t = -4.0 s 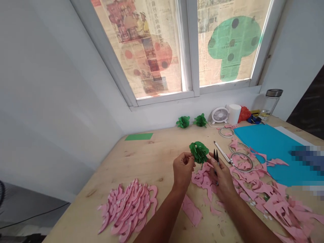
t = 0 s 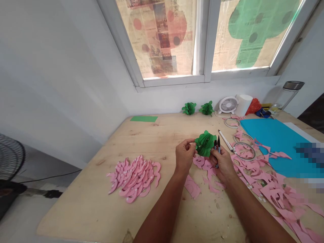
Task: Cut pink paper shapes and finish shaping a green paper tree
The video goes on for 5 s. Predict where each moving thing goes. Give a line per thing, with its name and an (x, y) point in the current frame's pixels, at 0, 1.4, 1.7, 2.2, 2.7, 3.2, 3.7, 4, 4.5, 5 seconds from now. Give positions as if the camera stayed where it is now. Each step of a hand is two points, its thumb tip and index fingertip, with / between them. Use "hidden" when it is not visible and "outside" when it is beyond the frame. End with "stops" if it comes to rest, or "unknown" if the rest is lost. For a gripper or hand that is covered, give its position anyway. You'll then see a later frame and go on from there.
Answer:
green honeycomb paper tree: (206, 144) (199, 149) (198, 150) (197, 151) (200, 149) (201, 146) (205, 146) (206, 146) (207, 145) (210, 146)
small black-bladed thread snips: (218, 146) (213, 148) (211, 149) (209, 149) (214, 148) (216, 148) (219, 148) (220, 149) (221, 148) (223, 149)
left hand: (196, 144)/(196, 141) (189, 146)/(191, 148) (187, 147)/(191, 149) (187, 147)/(191, 149) (186, 141)/(187, 138) (188, 143)/(186, 138) (189, 143)/(187, 139) (191, 143)/(189, 140) (193, 145)/(192, 143) (194, 146)/(193, 145)
right hand: (209, 148)/(214, 150) (206, 152)/(206, 150) (204, 153)/(205, 152) (203, 153)/(202, 147) (206, 151)/(209, 151) (208, 150)/(212, 152) (211, 149)/(216, 151) (213, 149)/(218, 150) stops

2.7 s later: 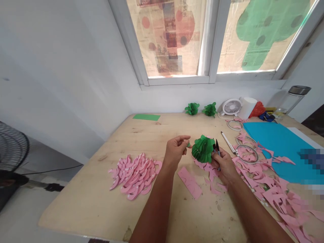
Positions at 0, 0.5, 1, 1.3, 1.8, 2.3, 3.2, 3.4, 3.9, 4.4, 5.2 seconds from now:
green honeycomb paper tree: (203, 149) (205, 147) (208, 147) (210, 146) stops
small black-bladed thread snips: (217, 149) (219, 149) (222, 150) (223, 150) stops
left hand: (190, 141)/(190, 138) (191, 143)/(189, 138) (193, 143)/(191, 139) (195, 143)/(193, 140) (197, 145)/(196, 143) (198, 146)/(197, 146) (198, 146)/(199, 146) (198, 146)/(199, 145) (198, 146)/(199, 146) (198, 147)/(200, 147) (198, 146)/(197, 143)
right hand: (210, 152)/(212, 152) (212, 152)/(215, 153) (215, 150)/(219, 153) (216, 150)/(221, 152) stops

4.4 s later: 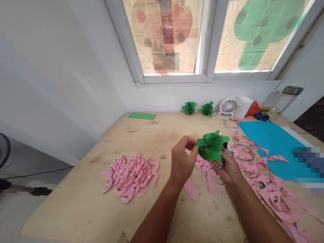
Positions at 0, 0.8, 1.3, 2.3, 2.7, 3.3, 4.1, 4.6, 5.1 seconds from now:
left hand: (196, 147)/(198, 147) (197, 146)/(195, 143) (195, 147)/(194, 143) (195, 150)/(199, 143) (193, 151)/(196, 139) (195, 149)/(196, 144) (196, 149)/(197, 143) (195, 148)/(195, 140) (194, 152)/(195, 144)

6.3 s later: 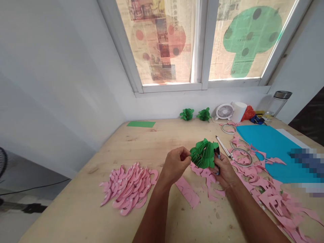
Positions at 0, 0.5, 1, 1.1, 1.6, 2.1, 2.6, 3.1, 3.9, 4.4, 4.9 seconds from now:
left hand: (189, 160)/(190, 160) (190, 159)/(191, 154) (191, 159)/(192, 154) (191, 159)/(192, 155) (192, 159)/(193, 156) (191, 157)/(192, 158) (191, 157)/(190, 156) (192, 158)/(190, 152) (193, 158)/(192, 157) stops

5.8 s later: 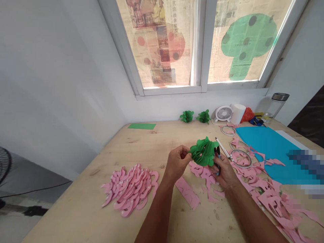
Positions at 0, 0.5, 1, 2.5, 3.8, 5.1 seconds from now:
green honeycomb paper tree: (204, 152) (203, 151) (197, 145) (185, 130) (202, 147) (204, 152)
left hand: (192, 155)/(191, 157) (192, 153)/(191, 155) (187, 150)/(187, 150) (177, 139)/(176, 140) (194, 153)/(192, 154) (195, 158)/(193, 159)
right hand: (211, 156)/(214, 159) (211, 156)/(214, 160) (212, 155)/(210, 151) (214, 154)/(211, 151) (213, 152)/(212, 152) (216, 151)/(215, 153)

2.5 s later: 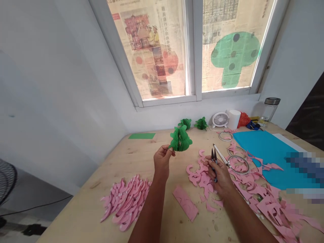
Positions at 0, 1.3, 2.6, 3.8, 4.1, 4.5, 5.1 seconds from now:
green honeycomb paper tree: (180, 138) (197, 154) (200, 159) stops
left hand: (173, 148)/(172, 149) (190, 161)/(188, 162) (190, 166)/(189, 167) stops

